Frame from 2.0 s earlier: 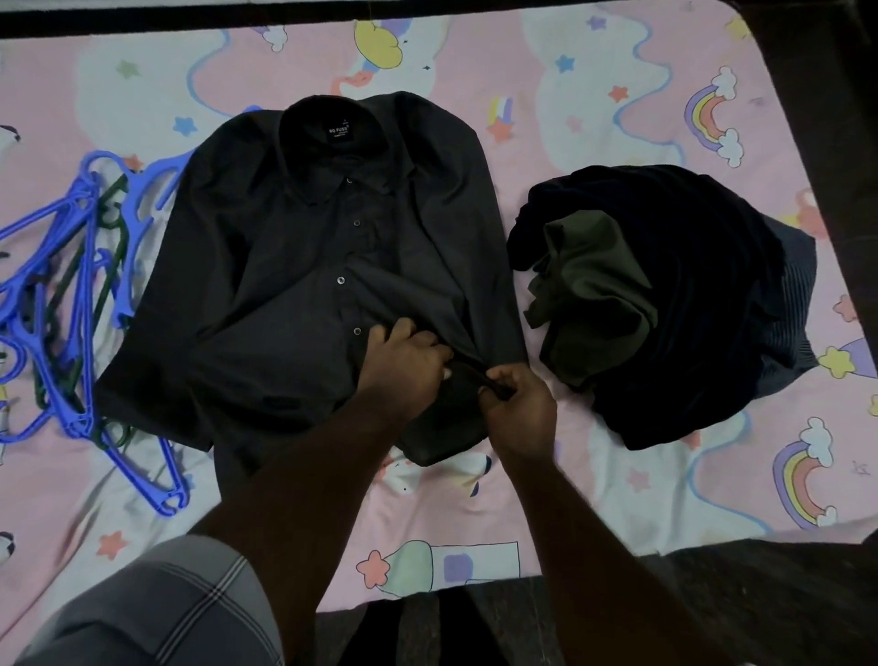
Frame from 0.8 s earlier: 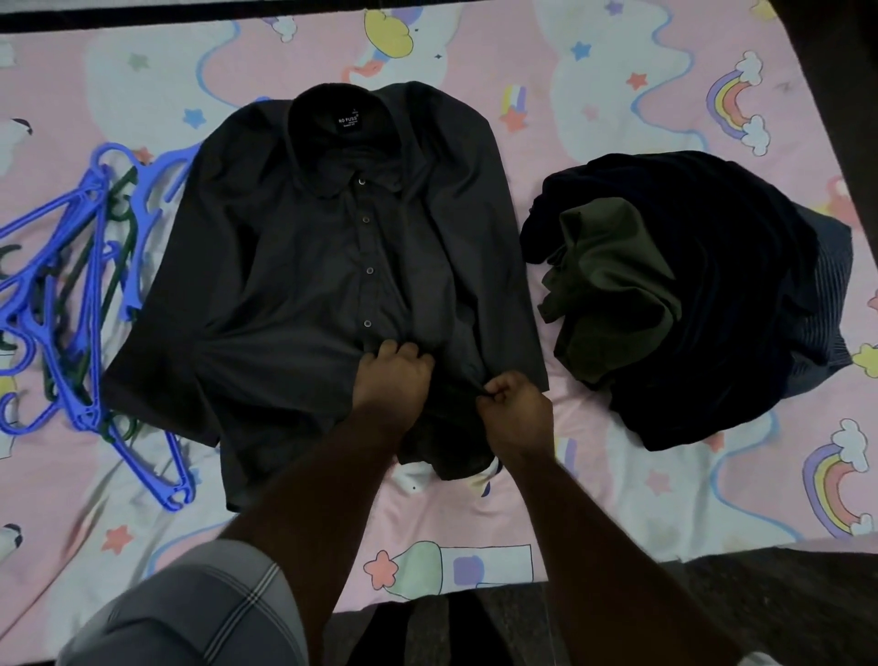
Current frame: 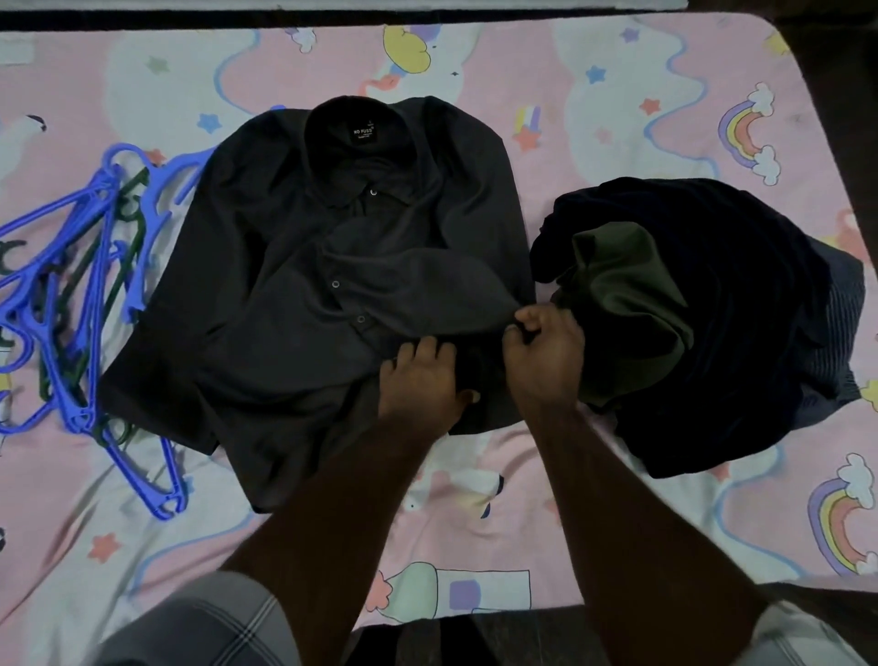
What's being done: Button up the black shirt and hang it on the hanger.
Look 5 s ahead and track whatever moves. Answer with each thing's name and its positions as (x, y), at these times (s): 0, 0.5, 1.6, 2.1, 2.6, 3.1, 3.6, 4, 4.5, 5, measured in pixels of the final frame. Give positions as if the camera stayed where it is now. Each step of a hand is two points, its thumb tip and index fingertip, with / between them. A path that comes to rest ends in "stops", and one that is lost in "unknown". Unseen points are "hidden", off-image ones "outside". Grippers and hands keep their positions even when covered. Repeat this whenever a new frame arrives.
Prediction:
black button-up shirt: (350, 288) (352, 292) (338, 324) (286, 363) (277, 401) (330, 417) (355, 391) (354, 385) stops
left hand: (473, 395)/(449, 355) (420, 423)/(426, 413) (192, 460)/(190, 449) (13, 458)/(66, 444) outside/(24, 460) (156, 499)/(140, 501) (316, 493)/(300, 442) (326, 495)/(333, 443) (402, 478)/(392, 459) (382, 513)/(373, 495)
right hand: (514, 335)/(518, 320) (465, 366)/(482, 369) (481, 441)/(496, 441) (542, 418)/(539, 436) (531, 431)/(522, 421) (474, 502)/(490, 501) (455, 477)/(472, 452) (440, 454)/(445, 435) (433, 499)/(420, 492) (424, 438)/(426, 410)

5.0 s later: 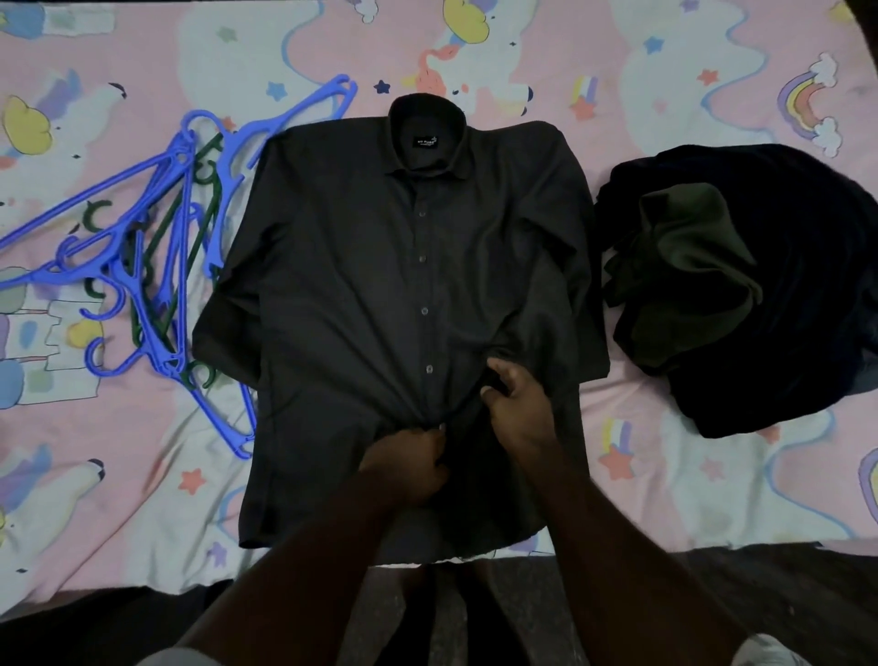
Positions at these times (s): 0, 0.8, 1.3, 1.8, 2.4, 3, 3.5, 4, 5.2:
black button-up shirt: (423, 336) (421, 337) (425, 338) (427, 329) (423, 321) (422, 307) (416, 285) (418, 284) (425, 248)
blue plastic hanger: hidden hidden hidden hidden (400, 135) (417, 151) (415, 138) (401, 158) (416, 71)
left hand: (446, 459)/(434, 445) (401, 385)/(391, 343) (383, 343)/(363, 291) (377, 313)/(359, 264) (369, 283)/(358, 258) (375, 248)/(372, 231) (367, 213)/(366, 200) (357, 144)/(339, 107) (445, 146)/(415, 161)
right hand: (485, 392)/(486, 366) (454, 375)/(449, 334) (455, 336)/(450, 305) (452, 314)/(449, 270) (450, 283)/(444, 261) (443, 254)/(434, 240) (435, 163)/(430, 156) (389, 144)/(411, 127) (413, 38)/(428, 18)

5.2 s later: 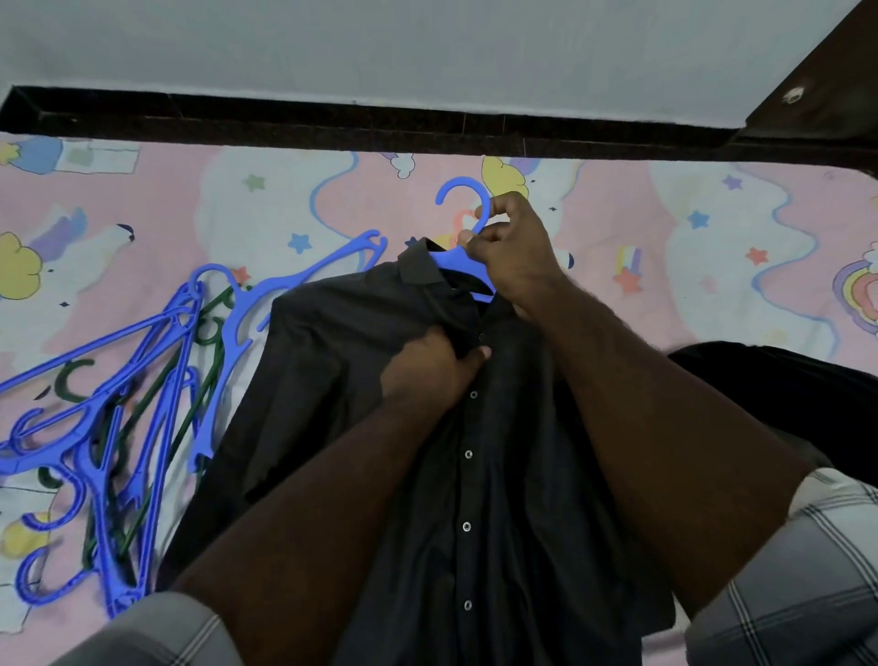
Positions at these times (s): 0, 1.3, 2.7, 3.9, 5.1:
black button-up shirt: (460, 467) (464, 504) (466, 504) (467, 515) (461, 517)
blue plastic hanger: (460, 261) (472, 310) stops
left hand: (489, 346)/(449, 345) (453, 380)/(457, 364) (462, 376)/(475, 366) (471, 372)/(478, 368) (452, 383)/(447, 374)
right hand: (461, 236)/(480, 219) (489, 383)/(499, 377) (507, 389)/(512, 373) (487, 384)/(507, 381) (475, 371)/(490, 367)

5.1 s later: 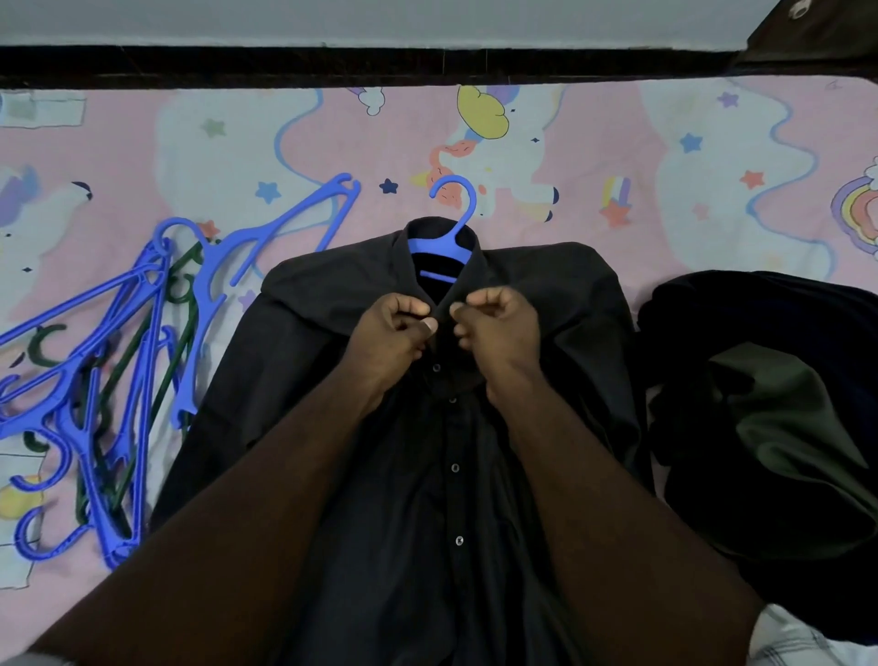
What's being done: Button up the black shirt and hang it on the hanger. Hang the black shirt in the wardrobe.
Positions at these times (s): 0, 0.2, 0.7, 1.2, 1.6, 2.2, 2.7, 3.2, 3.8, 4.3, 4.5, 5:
blue plastic hanger: (443, 247) (441, 247) (416, 185) hidden hidden hidden hidden hidden hidden hidden hidden hidden
left hand: (432, 322)/(426, 315) (434, 332)/(427, 327) (351, 258)/(320, 205) unknown
right hand: (455, 309)/(469, 303) (455, 242)/(490, 221) (423, 105)/(433, 137) unknown

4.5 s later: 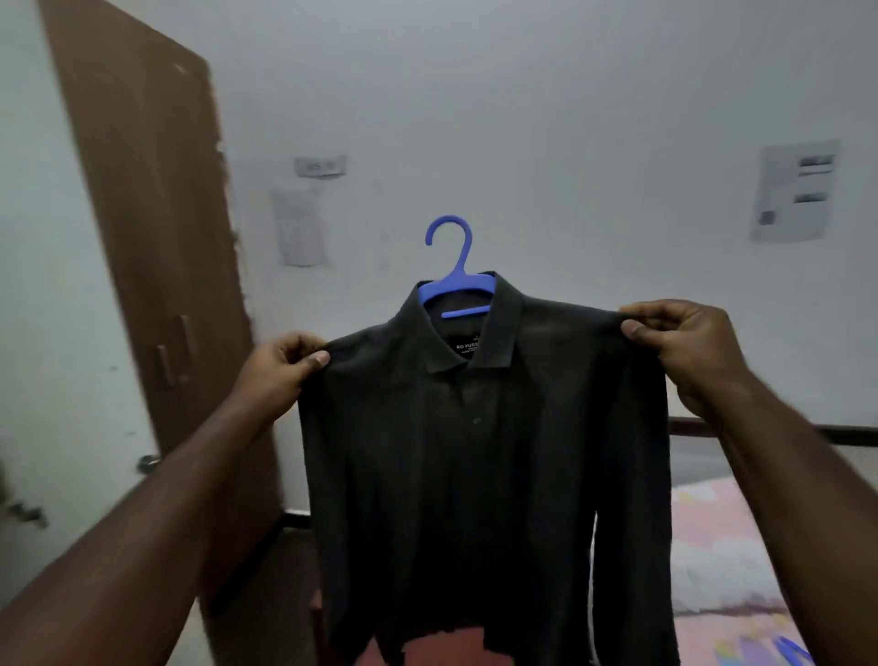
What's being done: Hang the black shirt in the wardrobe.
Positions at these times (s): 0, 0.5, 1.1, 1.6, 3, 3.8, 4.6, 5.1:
black button-up shirt: (480, 474) (184, 518) outside outside outside outside outside outside
blue plastic hanger: (457, 282) (118, 282) outside outside outside outside outside outside
left hand: (323, 357)/(327, 357) outside outside outside outside outside outside outside
right hand: (624, 326)/(625, 315) (317, 325)/(337, 308) outside outside outside outside outside outside

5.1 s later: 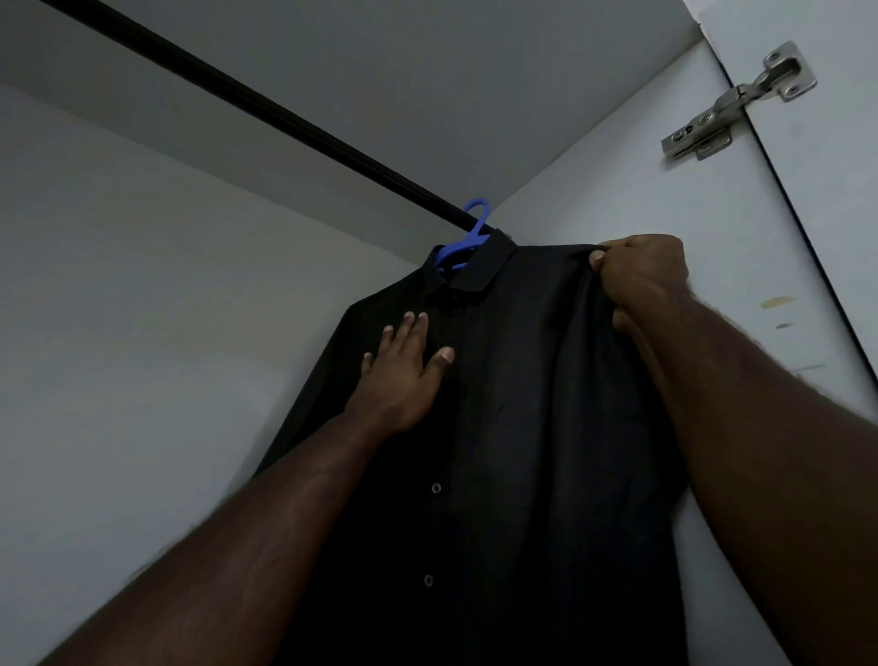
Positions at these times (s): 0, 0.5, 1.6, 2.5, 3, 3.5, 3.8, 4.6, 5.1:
black button-up shirt: (473, 460) (498, 495) outside outside hidden hidden outside outside outside
blue plastic hanger: (466, 243) (468, 259) (472, 224) stops
left hand: (443, 347)/(420, 311) (476, 396)/(455, 355) outside/(598, 614) unknown
right hand: (595, 252)/(600, 247) (586, 274)/(611, 280) outside unknown

